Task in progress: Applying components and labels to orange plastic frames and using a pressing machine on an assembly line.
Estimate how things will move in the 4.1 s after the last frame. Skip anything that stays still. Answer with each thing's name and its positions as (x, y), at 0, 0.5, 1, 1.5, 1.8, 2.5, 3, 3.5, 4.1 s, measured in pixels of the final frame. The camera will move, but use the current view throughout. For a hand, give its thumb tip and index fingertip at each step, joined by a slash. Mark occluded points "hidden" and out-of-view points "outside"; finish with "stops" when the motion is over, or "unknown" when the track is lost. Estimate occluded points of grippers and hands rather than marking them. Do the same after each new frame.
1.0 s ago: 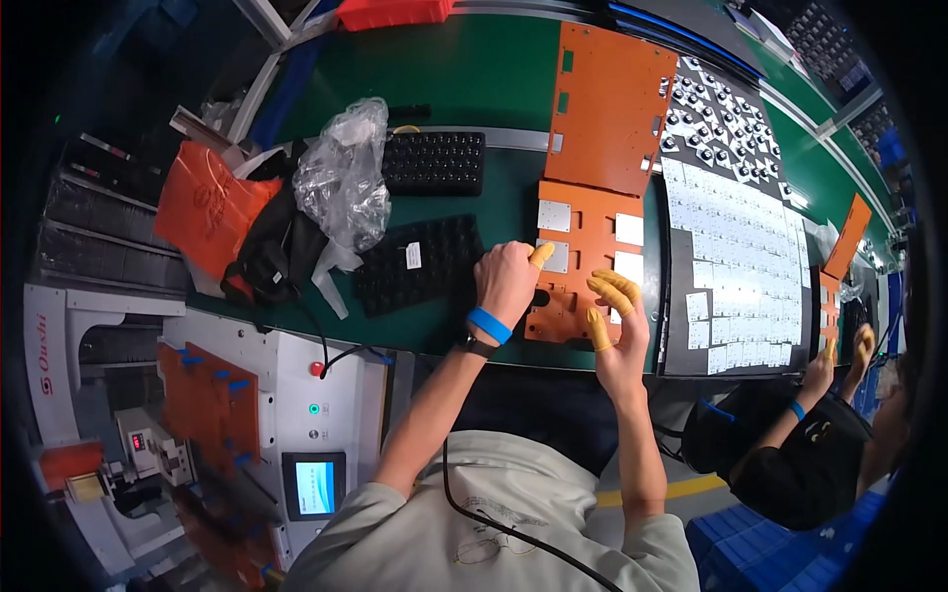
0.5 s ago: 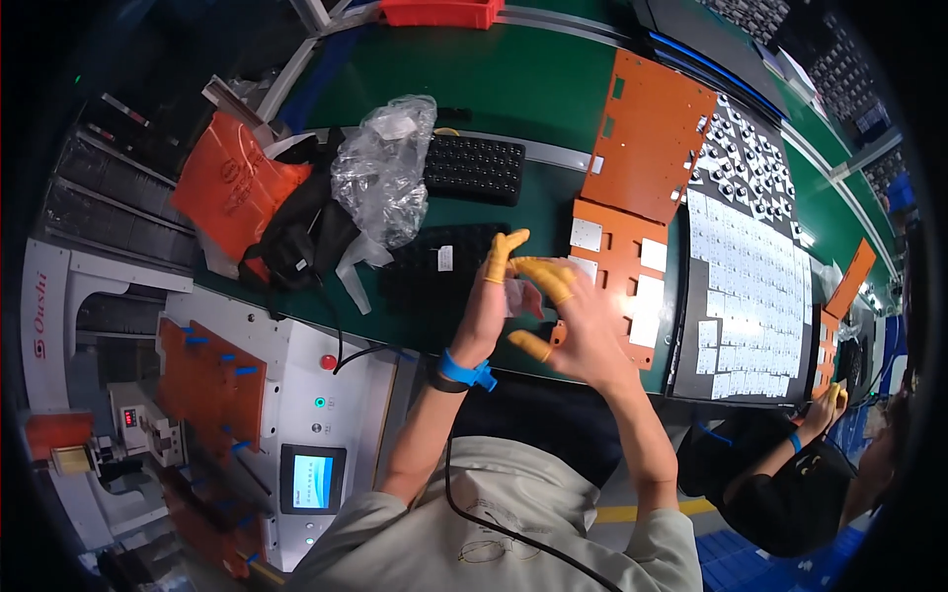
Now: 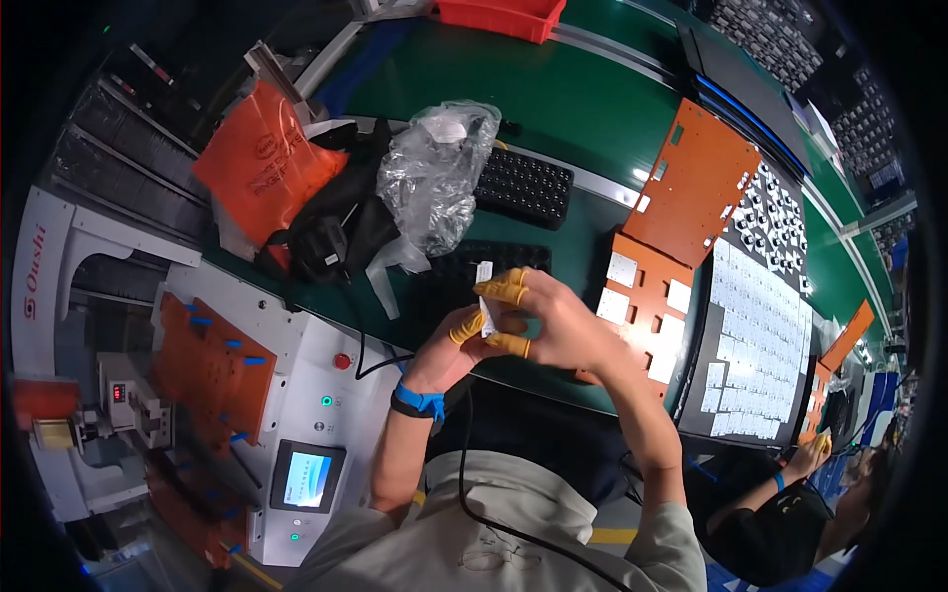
small white square circuit board: (486, 317) (488, 344) (490, 335) (479, 321) (464, 315) (502, 351) (519, 368) (556, 363) (563, 364)
small black round component: hidden hidden hidden hidden (479, 303) (523, 350) (531, 366) (565, 362) (573, 362)
left hand: (471, 309)/(508, 301) (463, 341)/(501, 323) (465, 338)/(503, 314) (485, 348)/(471, 289) (491, 335)/(448, 280) (518, 362)/(486, 327) (527, 368)/(509, 346) (567, 374)/(554, 339) (576, 381)/(563, 332)
right hand: (498, 327)/(488, 280) (491, 149)/(502, 143) (480, 147)/(494, 139) (505, 172)/(517, 170) (499, 315)/(498, 290) (539, 356)/(535, 338) (542, 373)/(542, 355) (576, 367)/(577, 365) (581, 372)/(589, 354)

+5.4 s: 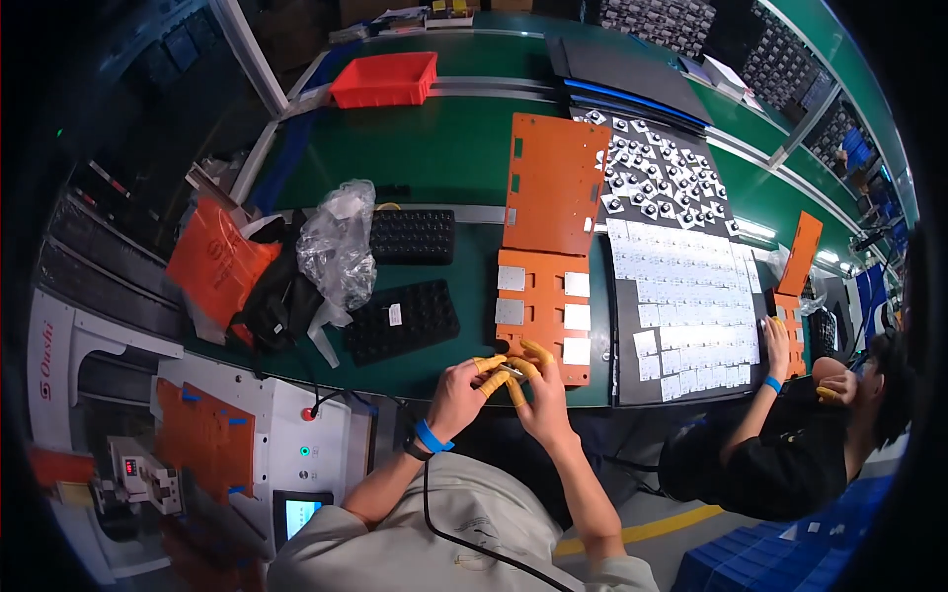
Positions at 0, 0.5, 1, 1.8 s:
small white square circuit board: (511, 369) (505, 349) (510, 351) hidden
orange fixture with hinged lid: (555, 186) (555, 186) (555, 186) (542, 315)
left hand: (502, 376)/(500, 358) (496, 345)/(483, 346) (501, 346)/(490, 351) (518, 381)/(499, 354)
right hand: (511, 384)/(513, 359) (535, 359)/(541, 331) (553, 353)/(555, 329) (577, 341)/(580, 315)

